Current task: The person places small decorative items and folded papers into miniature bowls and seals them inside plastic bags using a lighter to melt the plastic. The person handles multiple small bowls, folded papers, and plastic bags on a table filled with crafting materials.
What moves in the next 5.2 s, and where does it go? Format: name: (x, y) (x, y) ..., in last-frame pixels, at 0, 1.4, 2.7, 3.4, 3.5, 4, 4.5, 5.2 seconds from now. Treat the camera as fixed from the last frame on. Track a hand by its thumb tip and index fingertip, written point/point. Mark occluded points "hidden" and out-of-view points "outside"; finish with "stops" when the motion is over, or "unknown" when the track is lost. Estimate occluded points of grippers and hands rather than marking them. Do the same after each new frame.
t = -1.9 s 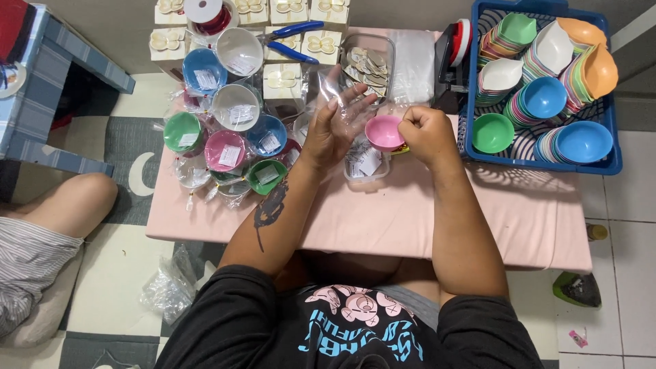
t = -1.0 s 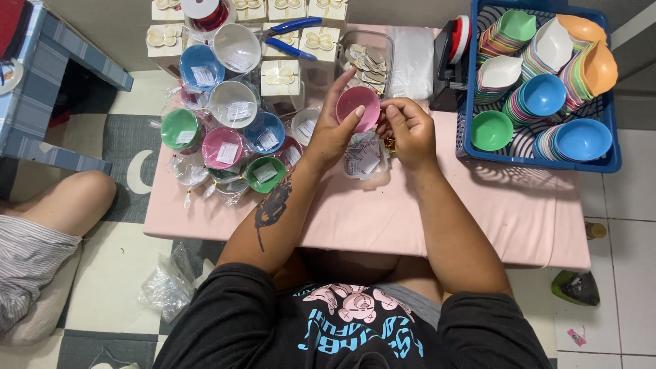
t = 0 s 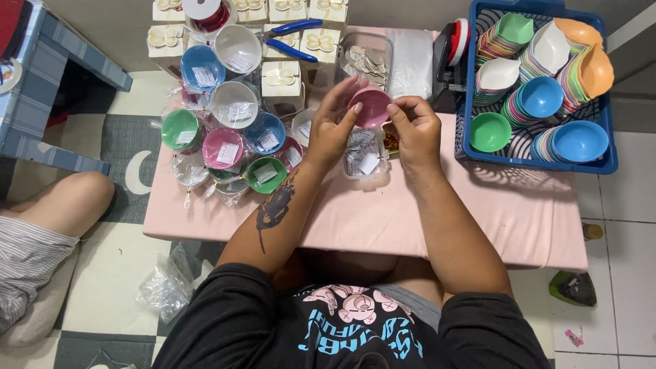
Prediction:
small pink bowl: (370, 108) (372, 99) (323, 90) (328, 85) (324, 84) (321, 85) (340, 93) (352, 93)
clear plastic bag: (369, 106) (374, 101) (331, 95) (333, 92) (333, 92) (334, 95) (349, 96) (357, 95)
small white paper label: hidden hidden hidden hidden hidden (375, 116) (384, 112) (380, 99)
left hand: (361, 107)/(355, 76) (357, 105)/(353, 75) (351, 112)/(319, 84) (341, 99)/(347, 91) (329, 93)/(339, 86) (323, 96)/(339, 83) (354, 113)/(354, 101) (370, 121)/(340, 78)
right hand: (391, 103)/(395, 103) (402, 101)/(398, 101) (357, 148)/(354, 134) (356, 154)/(356, 150) (358, 143)/(361, 141) (374, 128)/(376, 111) (397, 111)/(403, 108) (396, 108)/(394, 100)

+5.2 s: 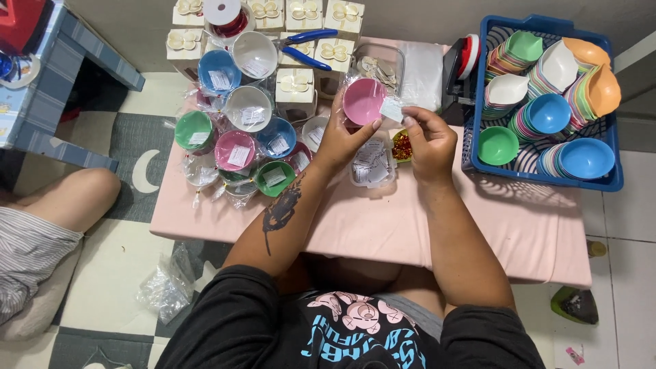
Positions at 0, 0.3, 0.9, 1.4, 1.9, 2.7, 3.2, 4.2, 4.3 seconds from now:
small pink bowl: (364, 101) (364, 102) (366, 103) (367, 104) (366, 109) (368, 114) (366, 114) (372, 107) (375, 107)
clear plastic bag: (369, 104) (369, 103) (370, 104) (371, 106) (369, 111) (371, 116) (368, 117) (375, 108) (377, 108)
small white paper label: (392, 109) (386, 107) (382, 107) (375, 112) (368, 120) (370, 124) (361, 122) (372, 108) (377, 109)
left hand: (381, 129)/(352, 86) (381, 128)/(352, 86) (380, 126)/(353, 83) (380, 126)/(356, 84) (361, 113)/(364, 94) (350, 110)/(365, 100) (346, 104)/(367, 101) (359, 107)/(361, 89) (364, 110)/(365, 90)
right hand: (407, 118)/(405, 110) (398, 128)/(397, 109) (388, 130)/(392, 110) (388, 129)/(389, 112) (371, 136)/(379, 125) (377, 133)/(382, 127) (370, 139)/(371, 126) (390, 122)/(397, 113) (398, 118)/(400, 112)

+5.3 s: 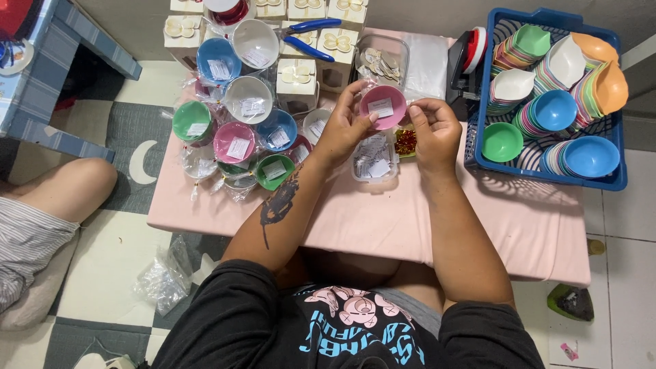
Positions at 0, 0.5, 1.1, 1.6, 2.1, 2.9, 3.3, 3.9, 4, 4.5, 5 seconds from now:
small pink bowl: (382, 107) (382, 113) (373, 121) (377, 125) (373, 123) (366, 120) (368, 132) hidden hidden hidden (371, 135)
clear plastic bag: (384, 107) (387, 113) (389, 115) (387, 122) (387, 125) (381, 126) (376, 131) (382, 131) (382, 131) (376, 130) (375, 136)
left hand: (375, 116)/(367, 84) (400, 136)/(381, 84) (384, 124)/(384, 99) (384, 134)/(389, 103) (374, 129)/(381, 117) (368, 132)/(368, 120) (374, 139)/(368, 126) (374, 130)/(372, 126) (373, 130)/(370, 126) stops
right hand: (414, 106)/(415, 103) (409, 110)/(415, 111) (414, 108)/(418, 109) (395, 115)/(396, 109) (395, 119)/(394, 117) (390, 124)/(396, 119) (374, 136)/(377, 119) (387, 125)/(387, 122) (387, 125)/(386, 122) (378, 138)/(371, 132) (377, 136)/(374, 135)

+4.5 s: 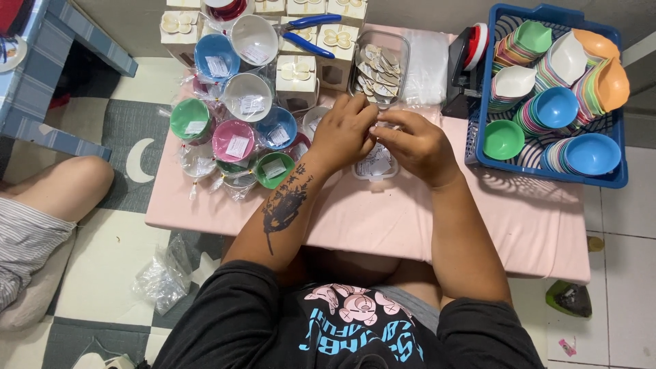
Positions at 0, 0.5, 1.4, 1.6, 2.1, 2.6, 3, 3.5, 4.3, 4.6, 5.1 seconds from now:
small pink bowl: hidden (371, 132) (372, 127) (373, 125) (380, 118) (377, 114) (378, 108) (390, 95) (373, 109) (376, 106) (386, 108)
clear plastic bag: (376, 126) (375, 133) (377, 125) (378, 124) (386, 118) (385, 115) (385, 110) (394, 98) (379, 111) (382, 109) (391, 109)
left hand: (371, 131)/(369, 124) (372, 132)/(371, 124) (375, 127)/(375, 114) (377, 128)/(379, 109) (394, 134)/(391, 92) (383, 128)/(387, 92) (383, 121)/(388, 99) (393, 126)/(380, 82) (386, 116)/(372, 80) (390, 132)/(372, 79) (368, 135)/(383, 120)
right hand: (378, 135)/(371, 128) (377, 132)/(375, 131) (383, 122)/(383, 113) (386, 119)/(385, 116) (404, 109)/(403, 109) (404, 110)/(403, 107) (401, 113)/(398, 110) (415, 104)/(415, 105) (396, 122)/(393, 122) (399, 117)/(402, 117) (411, 106)/(410, 105)

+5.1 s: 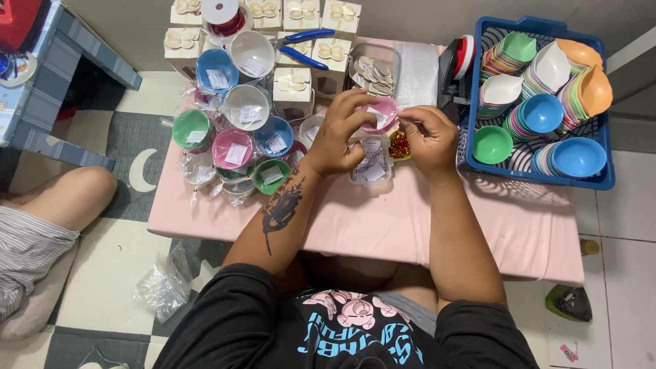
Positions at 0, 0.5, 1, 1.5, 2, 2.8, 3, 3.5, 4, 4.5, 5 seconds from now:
small pink bowl: (378, 115) (363, 144) (361, 147) (364, 148) (367, 152) (364, 150) (365, 149) (365, 143) (365, 148) (356, 153) (354, 157)
clear plastic bag: (382, 116) (368, 139) (366, 143) (369, 143) (376, 145) (369, 145) (371, 144) (373, 139) (373, 143) (359, 150) (358, 154)
small white paper label: (376, 119) hidden hidden hidden hidden hidden hidden hidden hidden (355, 155) (351, 159)
left hand: (362, 141)/(375, 127) (378, 146)/(376, 126) (375, 145)/(377, 136) (378, 142)/(383, 134) (381, 145)/(385, 145) (379, 143)/(382, 142) (380, 141)/(382, 138) (377, 140)/(379, 133) (377, 143)/(377, 137) (375, 145)/(373, 138) (376, 153)/(376, 146)
right hand: (402, 113)/(401, 112) (383, 129)/(379, 131) (381, 128)/(374, 129) (383, 128)/(381, 129) (401, 114)/(398, 125) (385, 129)/(384, 128) (389, 125)/(389, 127) (390, 125)/(389, 124) (397, 122)/(397, 122) (376, 149)/(375, 130) (378, 150)/(378, 141)

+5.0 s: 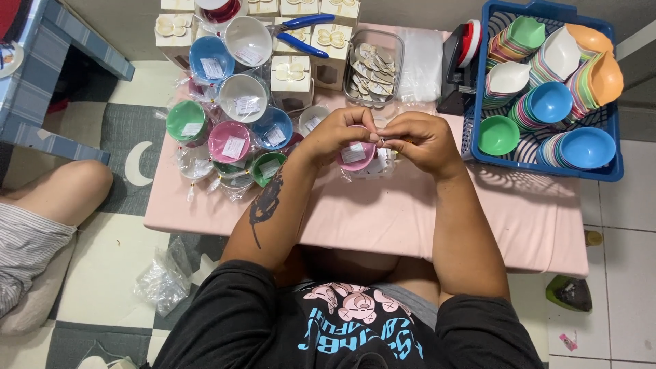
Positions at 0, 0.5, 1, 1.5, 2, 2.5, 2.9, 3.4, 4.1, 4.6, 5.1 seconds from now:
small pink bowl: (356, 151) (365, 140) (367, 137) (368, 141) (362, 130) (360, 127) (362, 128) (364, 130) (372, 140) (370, 139) (371, 135)
clear plastic bag: (360, 148) (369, 137) (373, 134) (375, 136) (367, 124) (365, 122) (366, 123) (367, 124) (379, 134) (385, 130) (381, 128)
gold twist tie: hidden hidden hidden hidden hidden hidden hidden (401, 118) (389, 123) stops
left hand: (379, 147)/(379, 139) (379, 130)/(379, 123) (379, 132)/(385, 125) (384, 133)/(385, 129) (374, 117)/(378, 113) (371, 113)/(373, 110) (371, 114)/(375, 111) (376, 117)/(378, 114) (390, 127)/(392, 125) (388, 132)/(392, 128) (388, 126)/(392, 122)
right hand: (381, 143)/(381, 133) (387, 121)/(387, 120) (387, 123)/(389, 121) (396, 114)/(395, 115) (411, 107)/(412, 108) (398, 137)/(404, 132) (405, 129)/(407, 126) (407, 119)/(408, 114) (402, 113)/(401, 119) (394, 113)/(398, 121) (395, 110)/(396, 118)

